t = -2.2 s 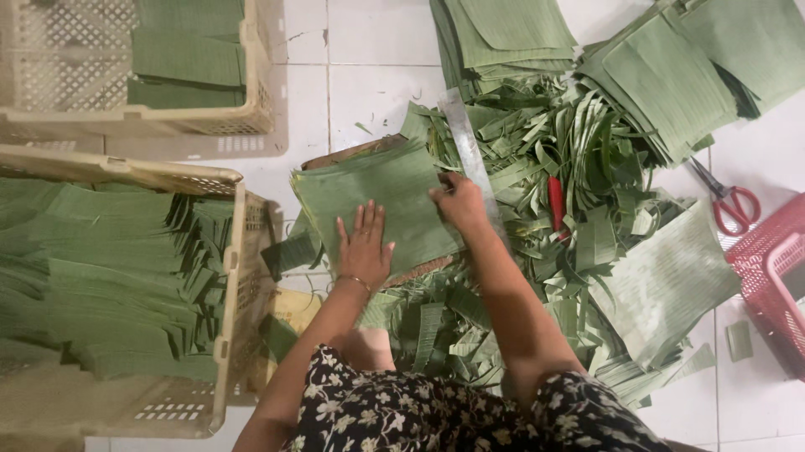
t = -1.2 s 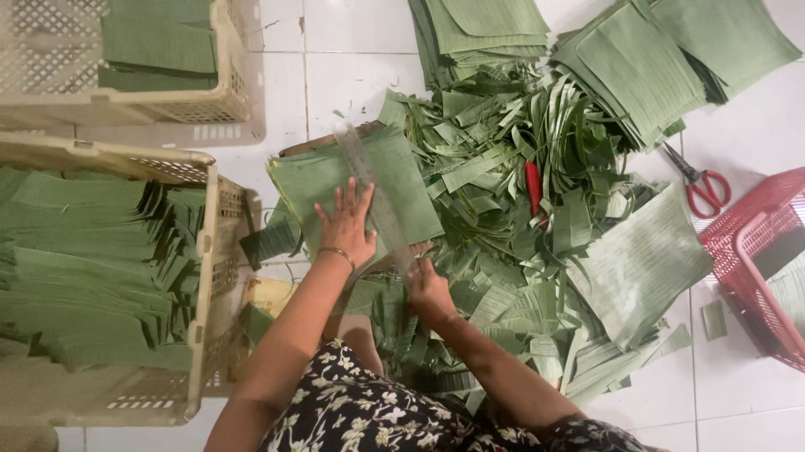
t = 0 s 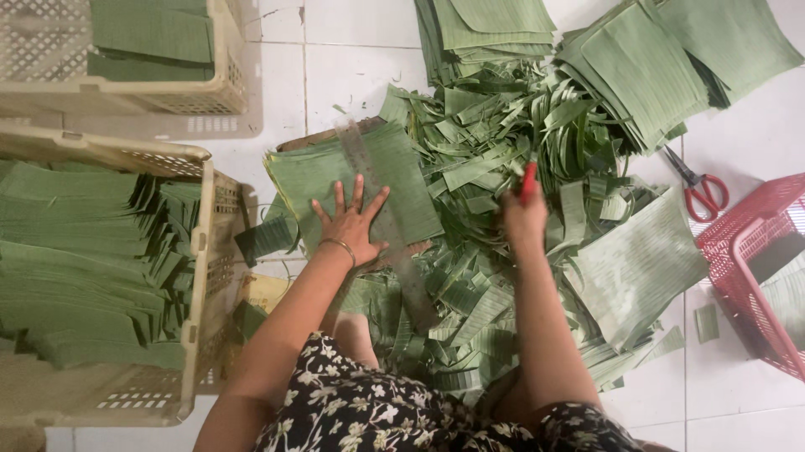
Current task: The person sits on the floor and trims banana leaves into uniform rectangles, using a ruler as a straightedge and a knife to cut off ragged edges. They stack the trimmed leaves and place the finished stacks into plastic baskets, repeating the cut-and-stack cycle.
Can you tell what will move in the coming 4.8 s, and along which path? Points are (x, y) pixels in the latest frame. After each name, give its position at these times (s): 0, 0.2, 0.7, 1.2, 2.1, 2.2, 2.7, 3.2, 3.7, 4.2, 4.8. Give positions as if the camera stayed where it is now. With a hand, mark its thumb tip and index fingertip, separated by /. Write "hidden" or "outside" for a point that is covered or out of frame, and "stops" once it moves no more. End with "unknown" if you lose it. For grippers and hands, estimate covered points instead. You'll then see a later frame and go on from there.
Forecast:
red-handled knife: (530, 176) (458, 166) (442, 162) (441, 163) (439, 166) (438, 165) (434, 165) (434, 166) (435, 166) (469, 181) (387, 175)
right hand: (505, 194)/(514, 185) (437, 187)/(449, 188) (420, 187)/(436, 187) (419, 186)/(436, 188) (429, 170)/(430, 192) (427, 171)/(429, 190) (420, 177)/(423, 191) (420, 176)/(424, 192) (422, 176)/(425, 192) (454, 186)/(467, 186) (387, 194)/(401, 190)

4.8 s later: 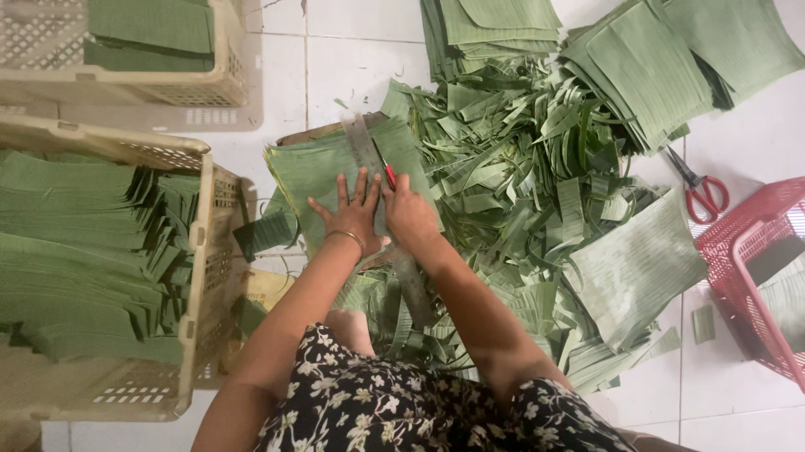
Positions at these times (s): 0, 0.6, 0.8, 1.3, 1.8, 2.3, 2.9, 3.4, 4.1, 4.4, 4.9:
red-handled knife: (387, 171) (385, 163) (385, 160) (397, 198) (416, 257) (427, 272) (391, 165) (382, 151) (426, 269) (407, 213) (386, 160)
right hand: (386, 190)/(401, 186) (380, 175)/(395, 175) (379, 174)/(394, 173) (395, 215)/(408, 210) (413, 274)/(424, 267) (427, 289)/(437, 283) (387, 184)/(400, 178) (380, 170)/(397, 163) (427, 292)/(433, 284) (410, 249)/(414, 237) (386, 179)/(403, 173)

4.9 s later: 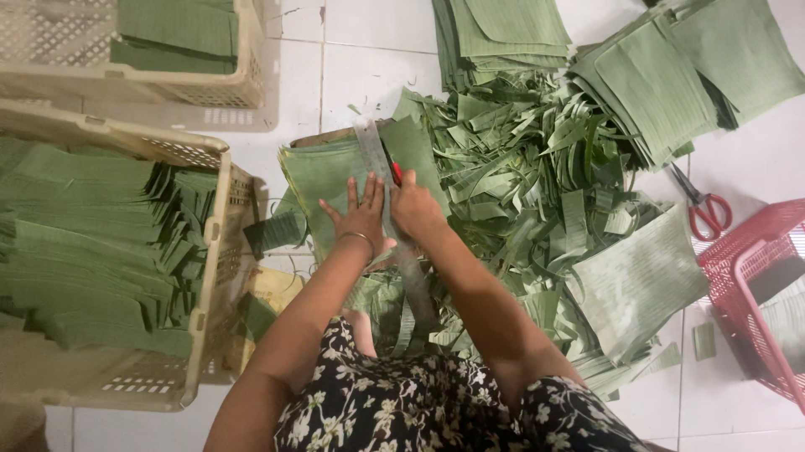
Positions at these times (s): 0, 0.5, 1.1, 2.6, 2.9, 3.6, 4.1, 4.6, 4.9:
red-handled knife: (395, 167) (392, 167) (437, 292) (450, 313) stops
bundle of banana leaf strips: (418, 169) (418, 169) (418, 169) (422, 188) (451, 195) (149, 89) (173, 113) (207, 137) (198, 121)
left hand: (392, 243)/(380, 179) (393, 242)/(380, 178) (395, 240)/(381, 175) (394, 242)/(382, 177) (407, 201)/(389, 172) (156, 92)/(132, 85) (183, 113)/(198, 99) (209, 141)/(214, 133) (201, 98)/(198, 96)
right hand: (393, 186)/(409, 181) (388, 189)/(406, 179) (436, 303)/(447, 288) (429, 194)/(449, 166) (450, 189)/(445, 178) (357, 84)/(369, 55) (388, 114)/(394, 76) (391, 120)/(398, 83) (387, 115)/(393, 77)

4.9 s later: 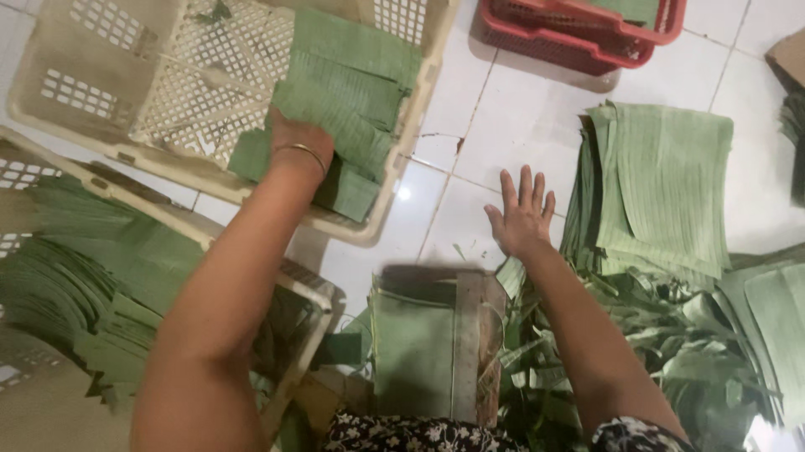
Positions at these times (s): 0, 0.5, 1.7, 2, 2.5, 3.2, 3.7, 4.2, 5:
metal ruler: (465, 358) (465, 358) (465, 358) (465, 358) (465, 358) (514, 316) (528, 337) (452, 325) (450, 336)
wide stack of banana leaves: (414, 352) (414, 352) (418, 309) (417, 308) (413, 309) (440, 295) stops
left hand: (317, 148)/(314, 141) (415, 320)/(433, 292) (416, 326)/(426, 278) (414, 328)/(419, 282) (409, 329)/(415, 283) (427, 314)/(435, 284) (434, 317)/(440, 278) (427, 314)/(443, 274) (443, 337)/(463, 290)
right hand: (487, 208)/(506, 171) (505, 239)/(521, 216) (443, 296)/(471, 289) (438, 291)/(467, 283) (436, 300)/(452, 280) (489, 373)/(513, 367) (512, 375)/(519, 362) (449, 371)/(462, 356) (519, 425)/(533, 419)

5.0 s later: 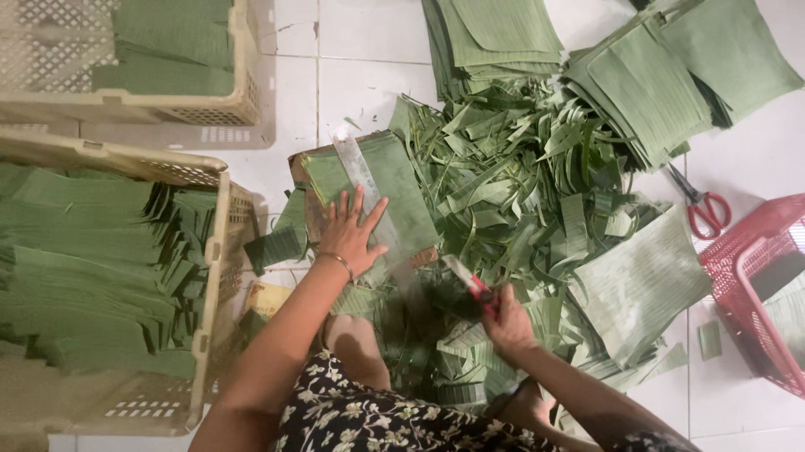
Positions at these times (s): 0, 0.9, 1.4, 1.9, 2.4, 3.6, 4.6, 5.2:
red-handled knife: (474, 285) (414, 156) (424, 286) (429, 286) (428, 285) (409, 191) (372, 179) (371, 174)
left hand: (385, 248)/(386, 198) (378, 250)/(368, 198) (379, 246)/(365, 195) stops
right hand: (479, 298)/(490, 291) (401, 174)/(416, 148) (429, 299)/(432, 291) (422, 297)/(429, 295) (421, 296)/(428, 298) (412, 214)/(419, 206) (373, 201)/(386, 195) (365, 193)/(383, 187)

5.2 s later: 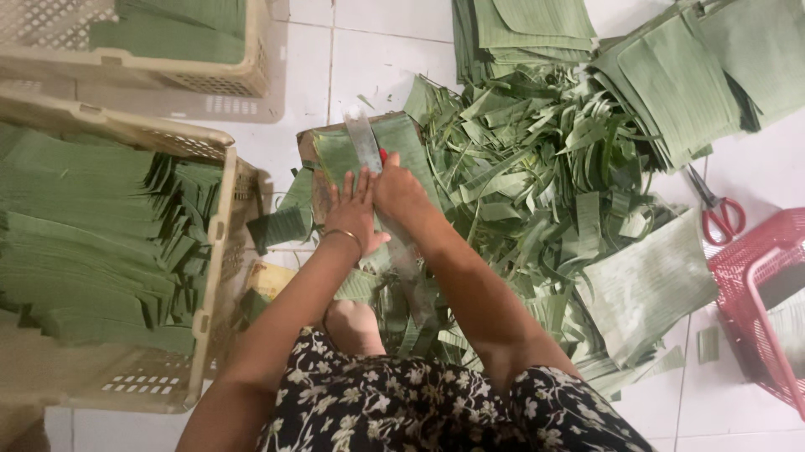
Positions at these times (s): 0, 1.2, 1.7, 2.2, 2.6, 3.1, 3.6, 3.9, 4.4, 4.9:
red-handled knife: (382, 154) (391, 158) (383, 152) (431, 276) (397, 172) (386, 151) (446, 305) (448, 323) stops
right hand: (373, 173)/(392, 168) (388, 180)/(403, 171) (377, 174)/(394, 165) (437, 302)/(438, 280) (399, 196)/(413, 187) (383, 174)/(399, 164) (441, 298)/(454, 288) (422, 180)/(452, 172) (408, 184)/(444, 175) (428, 193)/(446, 172)

